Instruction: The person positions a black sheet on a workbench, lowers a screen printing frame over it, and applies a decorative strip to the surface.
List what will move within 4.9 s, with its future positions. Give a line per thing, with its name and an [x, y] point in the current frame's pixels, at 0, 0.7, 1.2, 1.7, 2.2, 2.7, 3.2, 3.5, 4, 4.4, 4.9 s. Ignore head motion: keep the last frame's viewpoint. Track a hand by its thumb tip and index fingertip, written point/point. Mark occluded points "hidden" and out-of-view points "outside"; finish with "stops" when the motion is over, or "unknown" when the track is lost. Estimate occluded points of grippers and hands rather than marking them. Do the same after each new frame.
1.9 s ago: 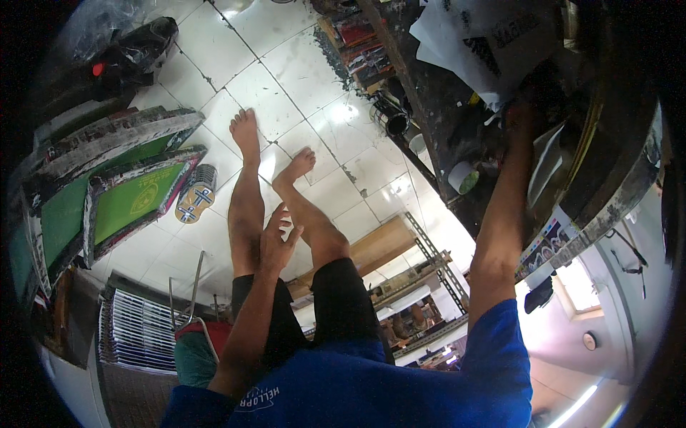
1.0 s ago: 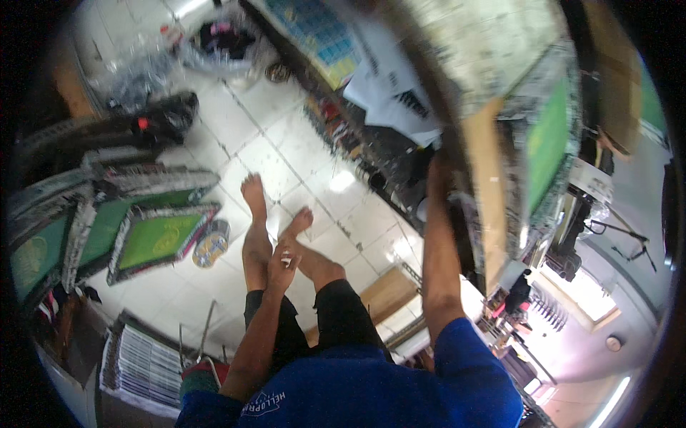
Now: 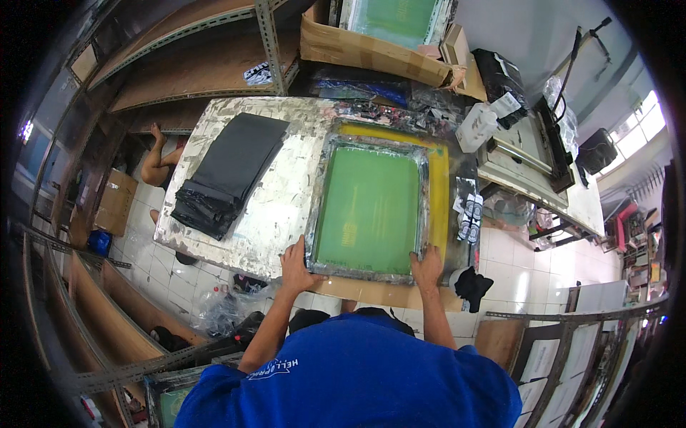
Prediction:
green screen printing frame: [370, 210] [363, 188] [360, 182] [362, 191] [362, 189] [386, 173] [386, 171] [389, 169] [385, 171] [387, 173] [379, 163]
left hand: [327, 280]/[300, 236] [323, 270]/[296, 237] [324, 276]/[296, 244] [321, 279]/[296, 247] [323, 274]/[294, 243] [343, 242]/[320, 205] [347, 242]/[323, 202] [347, 245]/[323, 206] stops
right hand: [413, 255]/[427, 246] [409, 237]/[424, 223] [367, 130]/[372, 120] [407, 120]/[413, 122] [405, 207]/[421, 199] [430, 190]/[444, 186] [432, 183]/[447, 174] [425, 127]/[443, 123] [421, 122]/[432, 121] [423, 132]/[432, 121] [391, 116]/[403, 108]

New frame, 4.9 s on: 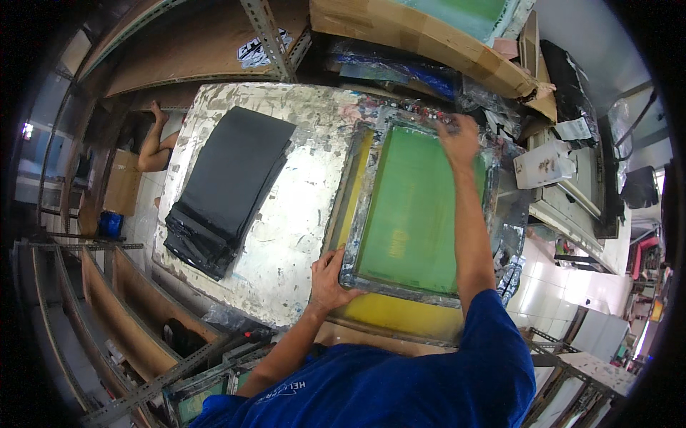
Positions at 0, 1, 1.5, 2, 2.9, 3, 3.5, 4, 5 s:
right hand: [437, 124]/[455, 115] [403, 118]/[413, 101] [420, 105]/[415, 103] [415, 106]/[415, 91] [414, 108]/[414, 97] [414, 106]/[418, 100] [439, 94]/[453, 100] [492, 117]/[497, 108] [480, 121]/[491, 125]

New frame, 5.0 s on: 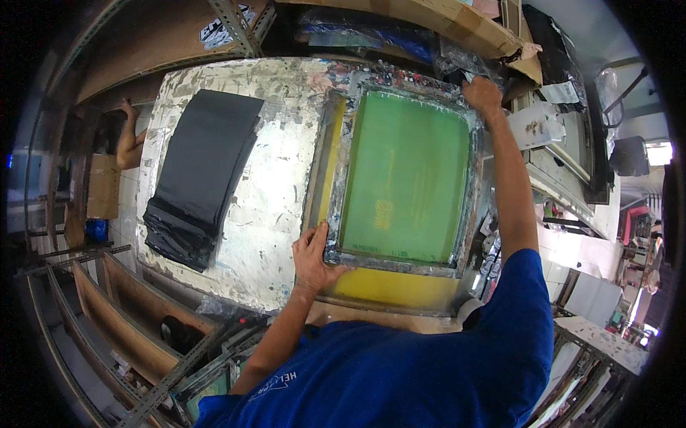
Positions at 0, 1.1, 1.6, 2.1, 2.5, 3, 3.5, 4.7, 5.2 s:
green screen printing frame: [407, 174] [405, 175] [405, 177] [404, 176] [406, 176] [412, 175] [409, 175] [395, 185] [401, 184]
left hand: [355, 269]/[324, 223] [352, 267]/[324, 224] [352, 266]/[327, 222] [357, 260]/[326, 215] [356, 263]/[329, 218] [361, 267]/[333, 222] [357, 266]/[332, 222] [361, 262]/[334, 217] [299, 227]/[269, 198]
right hand: [460, 83]/[473, 87] [472, 93]/[473, 83] [465, 88]/[476, 90] [433, 175]/[440, 158] [467, 117]/[473, 103] [476, 93]/[473, 86] [472, 97]/[473, 86] [386, 58]/[400, 58] [389, 250]/[403, 228]

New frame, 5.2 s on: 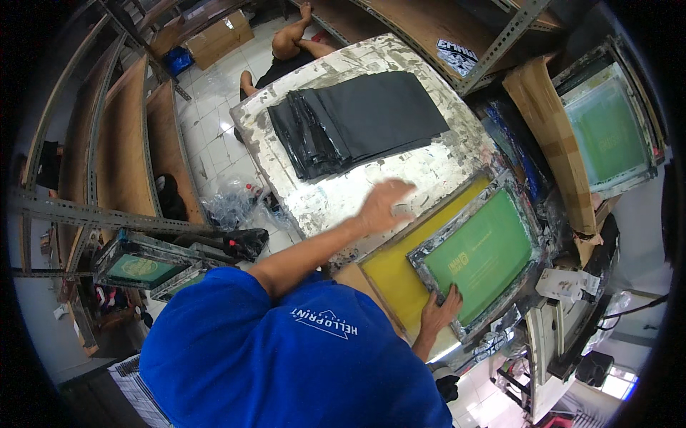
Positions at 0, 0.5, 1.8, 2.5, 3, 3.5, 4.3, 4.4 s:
green screen printing frame: [478, 255] [478, 256] [479, 254] [479, 254] [480, 254] [486, 252] [517, 247] [518, 246]
single black plastic sheet: hidden hidden hidden [386, 117] [387, 128] [393, 135] [420, 186] [421, 192]
stack of black plastic sheets: [357, 121] [356, 120] [360, 116] [358, 106] stops
left hand: [413, 223]/[414, 187] [336, 172]/[326, 131] [319, 93]/[313, 53] [402, 166]/[401, 161] [398, 179]/[396, 175] [394, 189]/[394, 183] [433, 249]/[436, 236] [430, 255]/[434, 240]
right hand: [433, 290]/[454, 283] [430, 293]/[450, 291] [427, 300]/[447, 298] [431, 294]/[450, 293] [433, 296]/[455, 296] [446, 309]/[465, 304] [509, 318]/[526, 305] [511, 317]/[527, 304]

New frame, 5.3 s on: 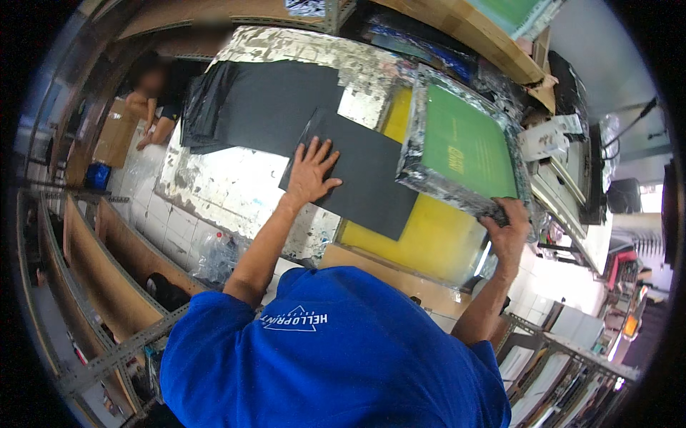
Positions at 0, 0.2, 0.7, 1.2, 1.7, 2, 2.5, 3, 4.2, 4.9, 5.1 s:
green screen printing frame: [465, 144] [458, 156] [446, 162] [448, 162] [447, 162] [446, 161] [447, 162] [448, 162] [447, 163] [470, 157] [520, 129]
single black plastic sheet: [354, 173] [382, 167] [379, 155] [379, 154] [376, 154] [375, 152] [373, 153] [374, 163] [374, 172] [397, 221] [397, 221]
left hand: [342, 179]/[335, 148] [371, 173]/[369, 150] [374, 160]/[379, 137] [370, 155]/[376, 133] [373, 157]/[376, 133] [372, 151]/[368, 125] [373, 154]/[370, 129] [369, 165]/[367, 139] [369, 170]/[365, 143] [357, 198]/[352, 166] [348, 212]/[341, 182]
right hand: [482, 222]/[497, 201] [456, 234]/[470, 218] [431, 238]/[444, 224] [429, 236]/[443, 223] [428, 237]/[443, 224] [428, 237]/[442, 224] [428, 236]/[442, 224] [429, 234]/[444, 223] [430, 233]/[445, 223] [462, 222]/[483, 208] [533, 152]/[552, 141]

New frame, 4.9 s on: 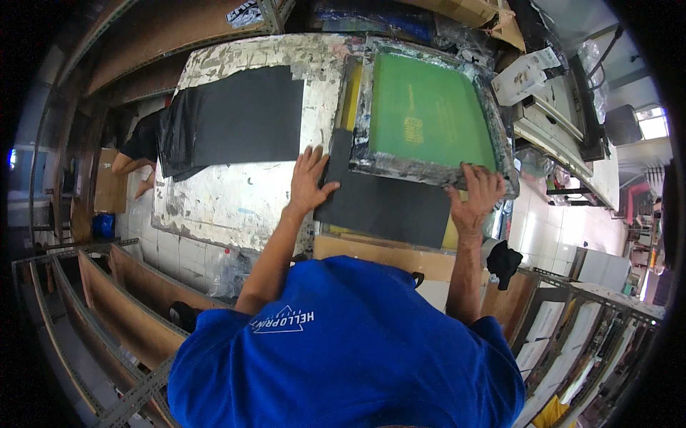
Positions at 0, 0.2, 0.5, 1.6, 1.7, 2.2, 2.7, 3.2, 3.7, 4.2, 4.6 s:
green screen printing frame: [431, 112] [456, 60] outside [448, 21] [448, 21] [448, 21] [448, 21] [448, 21] [448, 21] [448, 21] hidden
single black plastic sheet: [384, 198] [384, 197] [383, 197] [394, 188] [397, 185] [393, 175] [391, 179] stops
left hand: [339, 184]/[325, 153] [332, 199]/[318, 171] [331, 198]/[317, 173] [354, 196]/[337, 167] [356, 193]/[342, 165] [361, 195]/[358, 165] [357, 197]/[362, 167] [366, 199]/[362, 167] stops
right hand: [446, 184]/[465, 164] [500, 90]/[518, 72] outside [442, 204]/[460, 197] [446, 198]/[462, 190] [372, 193]/[376, 183] [375, 218]/[375, 196] [381, 220]/[383, 195] [395, 222]/[401, 200] [415, 222]/[419, 203] [418, 221]/[422, 201]

